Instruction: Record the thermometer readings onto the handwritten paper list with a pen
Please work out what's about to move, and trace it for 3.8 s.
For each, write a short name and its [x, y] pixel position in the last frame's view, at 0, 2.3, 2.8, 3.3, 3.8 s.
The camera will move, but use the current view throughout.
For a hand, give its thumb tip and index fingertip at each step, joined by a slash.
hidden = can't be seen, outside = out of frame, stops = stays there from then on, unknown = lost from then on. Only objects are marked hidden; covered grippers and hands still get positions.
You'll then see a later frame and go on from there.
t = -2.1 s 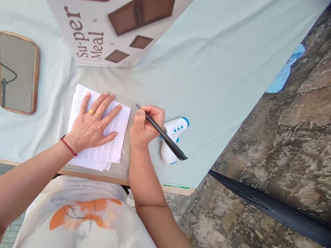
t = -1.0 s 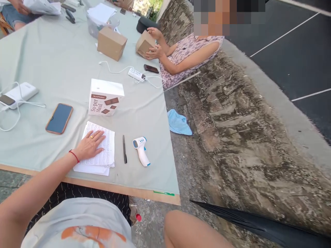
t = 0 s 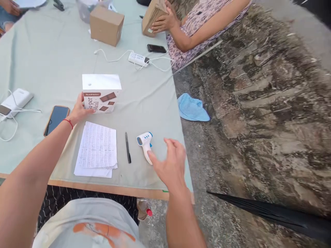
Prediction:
white and blue infrared thermometer: [146, 145] [115, 121] [117, 129] [136, 145] [137, 141]
white Super Meal box: [101, 93] [105, 111] [101, 111] [104, 113] [103, 97]
left hand: [96, 111]/[91, 95] [93, 124]/[91, 117] [92, 122]/[89, 115] [94, 125]/[90, 114] [93, 117]/[84, 107]
right hand: [147, 151]/[158, 141] [107, 128]/[108, 127] [111, 136]/[110, 141] [130, 150]/[125, 152] [129, 148]/[128, 151]

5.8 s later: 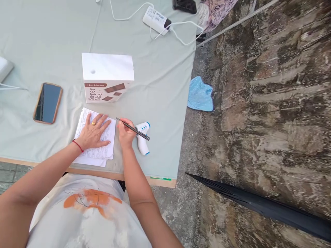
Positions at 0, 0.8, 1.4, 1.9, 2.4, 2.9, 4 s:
black pen: [133, 129] [126, 128] [127, 129] [128, 129] [127, 128] [127, 128] [117, 134]
white and blue infrared thermometer: [143, 136] [143, 136] [143, 136] [143, 136] [143, 136] [143, 136] [136, 130]
right hand: [121, 120]/[119, 121] [116, 123]/[114, 124] [116, 123]/[115, 124] [117, 123]/[115, 124] [117, 122]/[116, 124] [118, 123]/[117, 124] [132, 137]/[139, 130]

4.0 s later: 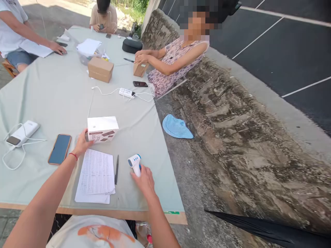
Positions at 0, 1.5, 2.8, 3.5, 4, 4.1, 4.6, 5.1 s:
black pen: [117, 169] [117, 169] [117, 169] [117, 170] [123, 167] [128, 165] [125, 162] [122, 161]
white and blue infrared thermometer: [135, 164] [110, 155] [127, 162] [142, 168] stops
right hand: [134, 171]/[138, 164] [106, 158]/[104, 161] [126, 168]/[129, 163] [118, 165]/[122, 159] [125, 162]/[125, 157] [125, 159]/[123, 157] [118, 159]/[120, 161] [118, 159]/[118, 162]

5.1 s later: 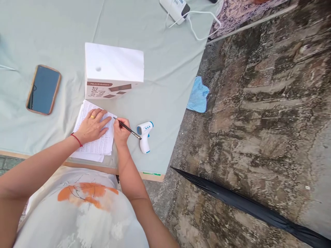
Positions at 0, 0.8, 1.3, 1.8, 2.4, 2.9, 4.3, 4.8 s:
black pen: [128, 128] [128, 128] [128, 128] [128, 128] [129, 128] [126, 136] [122, 137] [122, 137]
white and blue infrared thermometer: [144, 135] [144, 135] [144, 135] [144, 135] [144, 135] [144, 135] [143, 130] [141, 128]
white Super Meal box: [113, 71] [113, 71] [113, 71] [113, 71] [113, 71] [113, 71] [113, 71] [109, 76]
left hand: [106, 127]/[110, 119] [106, 127]/[110, 118] [105, 127]/[111, 119] [106, 126]/[111, 119] [106, 126]/[111, 119] [100, 121]/[103, 118] unknown
right hand: [117, 119]/[115, 121] [117, 119]/[116, 121] [117, 119]/[116, 121] [117, 119]/[116, 121] [118, 119]/[117, 122] [127, 126]/[124, 119] [136, 136]/[146, 130] [134, 133]/[142, 128]

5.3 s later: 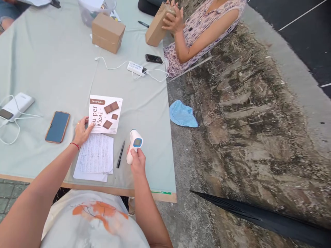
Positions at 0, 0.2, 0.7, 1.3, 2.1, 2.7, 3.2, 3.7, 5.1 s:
black pen: [121, 154] [121, 154] [121, 154] [121, 154] [121, 154] [122, 154] [129, 150] [125, 148] [125, 148]
white and blue infrared thermometer: [134, 143] [117, 140] [111, 136] [111, 136] [134, 144] [143, 152] stops
left hand: [93, 123]/[89, 117] [94, 123]/[91, 118] [95, 124]/[92, 119] [98, 128]/[92, 119] [95, 129]/[85, 114] [107, 155]/[110, 146] [109, 156]/[111, 145] stops
right hand: [131, 149]/[128, 149] [114, 145]/[112, 147] [108, 141]/[107, 143] [107, 140]/[107, 141] [129, 150]/[134, 146] [121, 150]/[124, 146] [122, 145]/[121, 143] [116, 145]/[115, 145] [116, 144]/[115, 144]

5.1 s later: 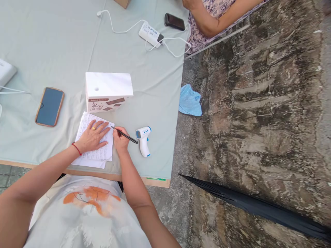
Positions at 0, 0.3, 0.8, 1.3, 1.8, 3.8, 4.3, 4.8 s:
black pen: [125, 135] [125, 135] [126, 135] [126, 136] [130, 144] hidden hidden [120, 136]
white and blue infrared thermometer: [143, 139] [143, 139] [143, 139] [143, 139] [143, 139] [111, 121] [110, 122] [132, 127]
right hand: [115, 129]/[113, 129] [115, 129]/[114, 129] [116, 129]/[115, 129] [116, 129]/[115, 130] [126, 135]/[124, 131] [108, 125]/[108, 131] [108, 126]/[106, 130] [126, 135]/[120, 136]

